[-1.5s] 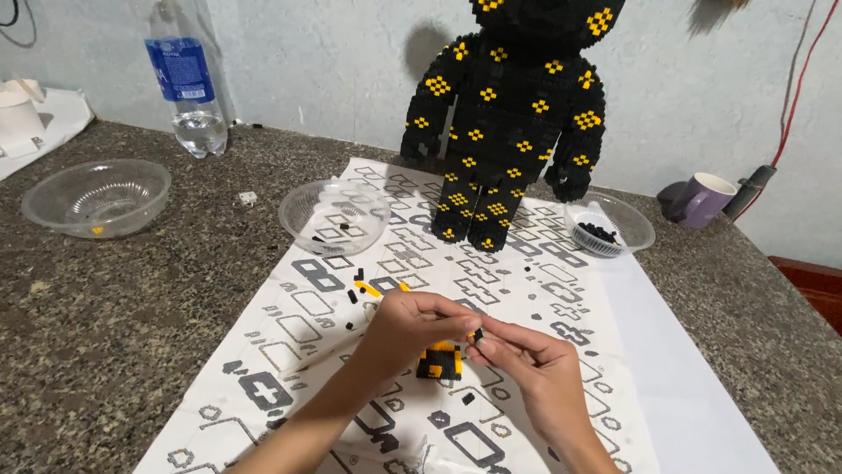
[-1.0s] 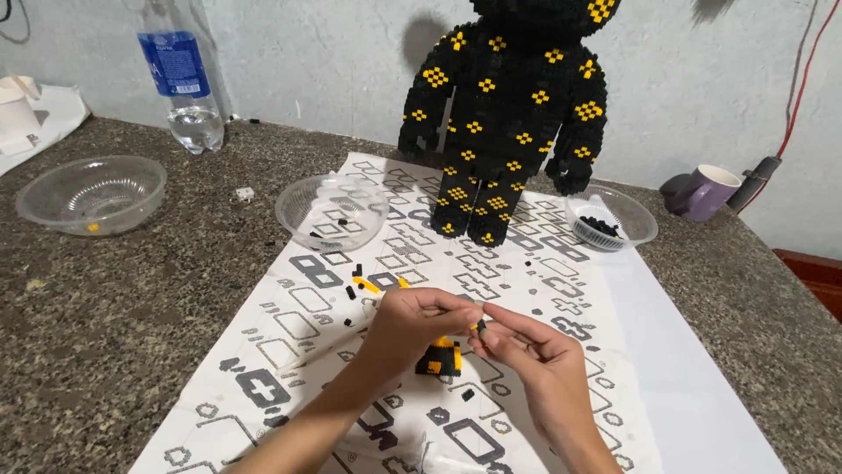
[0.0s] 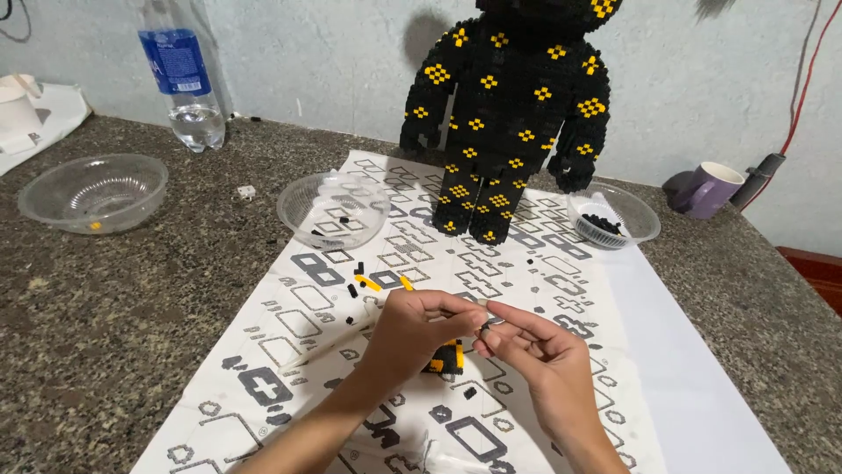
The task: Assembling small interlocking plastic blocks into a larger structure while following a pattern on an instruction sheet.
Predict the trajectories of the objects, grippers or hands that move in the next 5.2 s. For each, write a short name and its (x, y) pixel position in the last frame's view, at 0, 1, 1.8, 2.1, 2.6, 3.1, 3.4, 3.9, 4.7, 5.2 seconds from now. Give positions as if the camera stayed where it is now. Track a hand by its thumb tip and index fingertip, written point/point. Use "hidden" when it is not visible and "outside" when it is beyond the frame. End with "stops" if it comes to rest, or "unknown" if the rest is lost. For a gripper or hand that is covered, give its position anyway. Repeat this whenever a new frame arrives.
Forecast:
partly built black and yellow block structure: (447, 358) (447, 358) (447, 358) (447, 358) (447, 358) (447, 358) (447, 358) (428, 355) (427, 359) (441, 356)
small metal prying tool: (492, 321) (493, 312) (498, 312) (498, 314) (497, 313) (476, 313) (466, 322) (439, 324) (439, 323) hidden
tiny yellow block: hidden (481, 314) (487, 319) (486, 320) (486, 320) (461, 311) (447, 307) (425, 299) (424, 307) (424, 313)
left hand: (482, 317)/(484, 317) (476, 304)/(478, 302) (482, 313)/(479, 314) (481, 315)/(480, 317) (481, 313)/(480, 317) (464, 316)/(467, 311) (441, 298)/(430, 315) (427, 304)/(437, 295) (429, 301)/(435, 311) (376, 334)/(363, 324)
right hand: (489, 341)/(486, 308) (505, 327)/(505, 298) (511, 325)/(511, 303) (511, 327)/(511, 304) (510, 328)/(511, 304) (483, 330)/(479, 309) (479, 330)/(468, 325) (446, 353)/(438, 325) (446, 371)/(441, 328) (439, 364)/(450, 350)

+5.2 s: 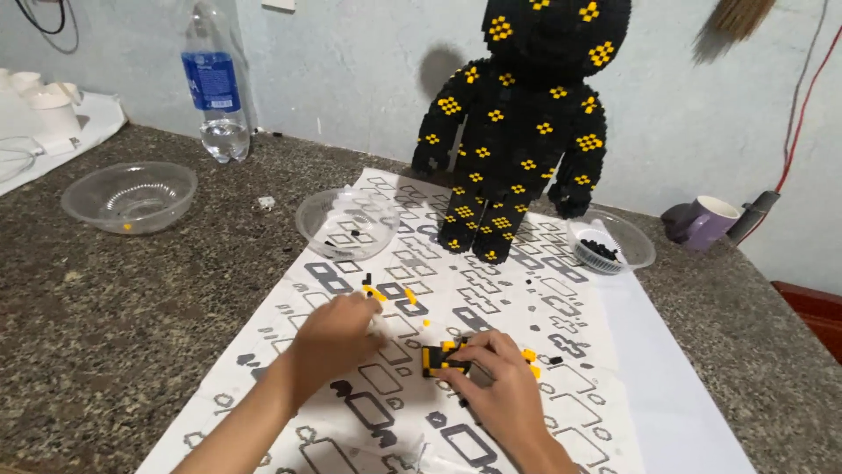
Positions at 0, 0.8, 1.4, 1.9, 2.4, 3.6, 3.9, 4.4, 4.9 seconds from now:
partly built black and yellow block structure: (443, 359) (456, 368) (461, 370) (459, 369) (457, 369) (463, 369) (463, 370) (465, 365) (454, 353)
small white plastic mallet: hidden (441, 344) (443, 353) (443, 347) (440, 349) (442, 354) (441, 358) (392, 354) (337, 350)
small yellow and black block cluster: (530, 362) (530, 362) (530, 362) (530, 362) (530, 362) (530, 362) (530, 362) (498, 394) (499, 394)
left hand: (382, 342)/(370, 332) (439, 334)/(423, 358) (427, 349)/(433, 373) (433, 338)/(442, 372) (424, 348)/(434, 371) (429, 371)/(442, 381) (433, 373)/(440, 385) (365, 362)/(385, 359) (433, 330)/(449, 323)
right hand: (441, 373)/(451, 361) (458, 370)/(455, 350) (465, 371)/(451, 350) (461, 372)/(452, 350) (463, 372)/(453, 350) (458, 371)/(452, 348) (460, 371)/(451, 349) (473, 364)/(469, 339) (502, 407)/(490, 381)

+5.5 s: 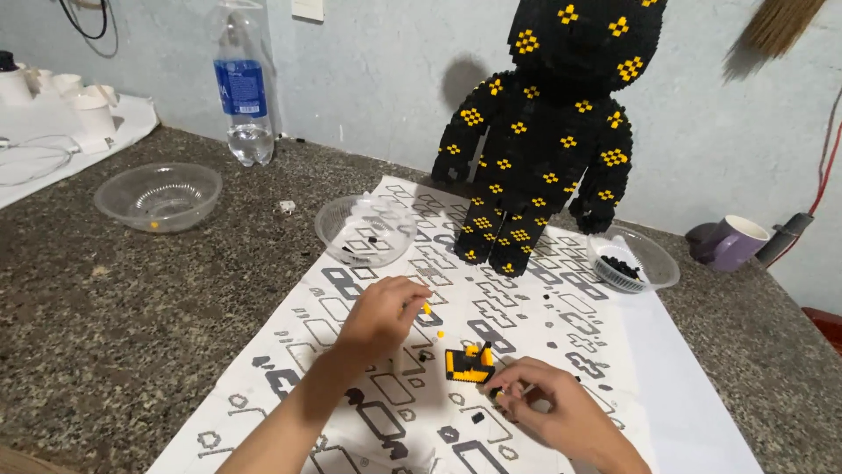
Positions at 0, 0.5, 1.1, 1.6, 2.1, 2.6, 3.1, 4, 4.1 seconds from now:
small metal prying tool: (506, 359) (509, 347) hidden hidden hidden hidden (509, 364) (513, 382) (514, 385)
small yellow and black block cluster: (500, 392) (496, 375) (492, 354) (493, 353) (481, 369) (478, 366) hidden hidden hidden
left hand: (422, 299)/(429, 295) (419, 292)/(427, 287) (499, 367)/(500, 343) (499, 374)/(498, 356) (486, 388)/(492, 361) (479, 384)/(493, 362) (453, 368)/(461, 357) (380, 305)/(399, 307) (376, 304)/(398, 306)
right hand: (506, 395)/(481, 394) (528, 355)/(513, 363) (507, 352)/(488, 351) (505, 355)/(487, 347) (494, 369)/(491, 342) (488, 369)/(488, 332) (481, 376)/(483, 341) (482, 384)/(475, 350) (482, 385)/(476, 351)

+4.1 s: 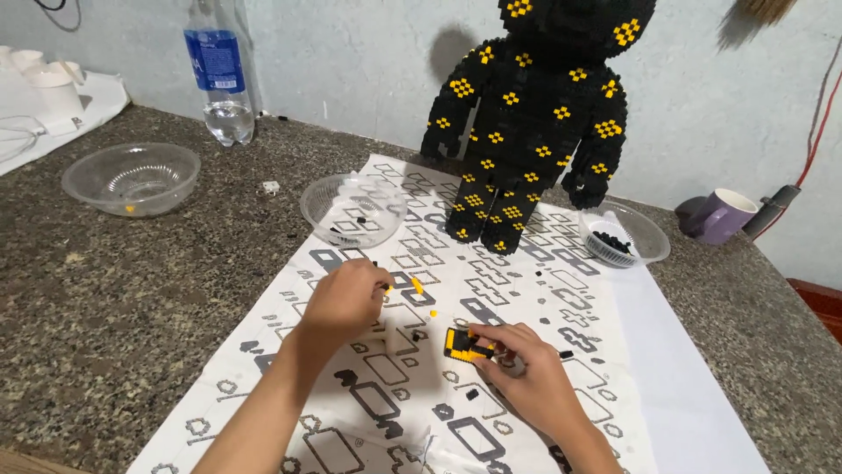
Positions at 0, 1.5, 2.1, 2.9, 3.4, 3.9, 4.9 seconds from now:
partly built black and yellow block structure: (467, 345) (475, 344) (475, 345) (479, 347) (475, 345) (477, 343) (486, 343)
small metal prying tool: (509, 361) hidden hidden hidden hidden hidden (477, 323)
left hand: (368, 285)/(390, 286) (463, 354)/(458, 349) (455, 344)/(457, 351) (449, 342)/(455, 355) (447, 340)/(450, 353) (455, 348)/(453, 351) (451, 343)/(451, 356)
right hand: (477, 362)/(470, 329) (473, 364)/(472, 312) stops

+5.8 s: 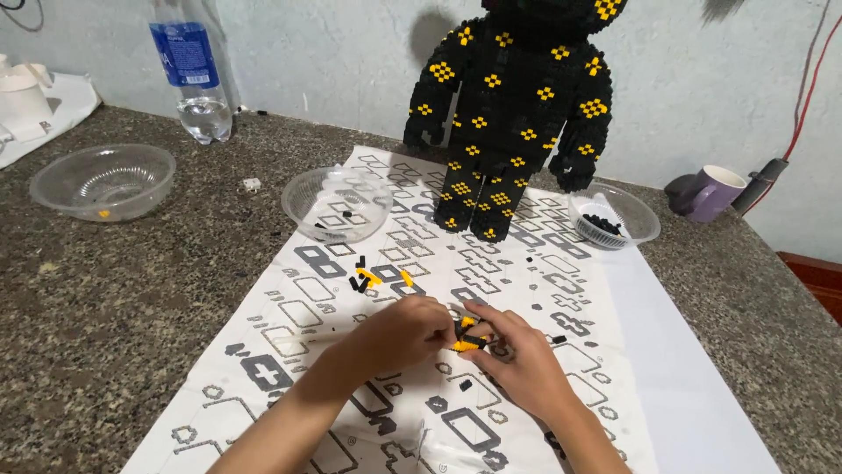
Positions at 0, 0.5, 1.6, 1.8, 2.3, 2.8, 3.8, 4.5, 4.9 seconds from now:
small white plastic mallet: hidden hidden (454, 329) (404, 283) (348, 305) (337, 311) (316, 324) stops
small metal prying tool: (467, 313) (465, 311) (476, 306) (472, 306) (471, 312) (471, 303) hidden (491, 310) (483, 312)
small yellow and black block cluster: hidden hidden hidden hidden hidden hidden (480, 313) (483, 322) (476, 333)
left hand: (444, 339)/(443, 348) (416, 330)/(420, 328) (441, 341)/(447, 353) (400, 291)/(402, 282) (332, 314)/(348, 312) (338, 300)/(372, 275) (471, 316)/(485, 302) (471, 323)/(476, 332) (468, 329)/(460, 334)
right hand: (464, 355)/(464, 305) (466, 353)/(464, 304) (468, 352)/(469, 291) (468, 355)/(471, 298) (470, 355)/(464, 305) (463, 345)/(472, 296) (485, 332)/(483, 290) (490, 322)/(484, 296) (482, 337)/(474, 304)

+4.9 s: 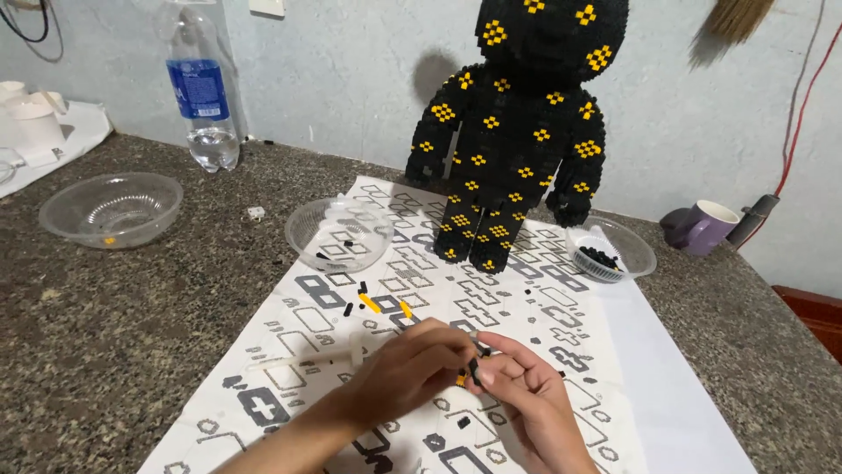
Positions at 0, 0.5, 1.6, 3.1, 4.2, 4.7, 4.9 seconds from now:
small metal prying tool: (482, 348) (494, 357) (457, 347) stops
small yellow and black block cluster: (475, 370) (527, 369) hidden hidden hidden hidden hidden
left hand: (466, 367)/(459, 372) (444, 370)/(446, 372) (439, 371)/(439, 383) (430, 374)/(438, 383) (432, 369)/(438, 381) (434, 369)/(444, 380) (430, 362)/(441, 377)
right hand: (480, 374)/(473, 339) (511, 362)/(494, 351) (466, 387)/(462, 343) stops

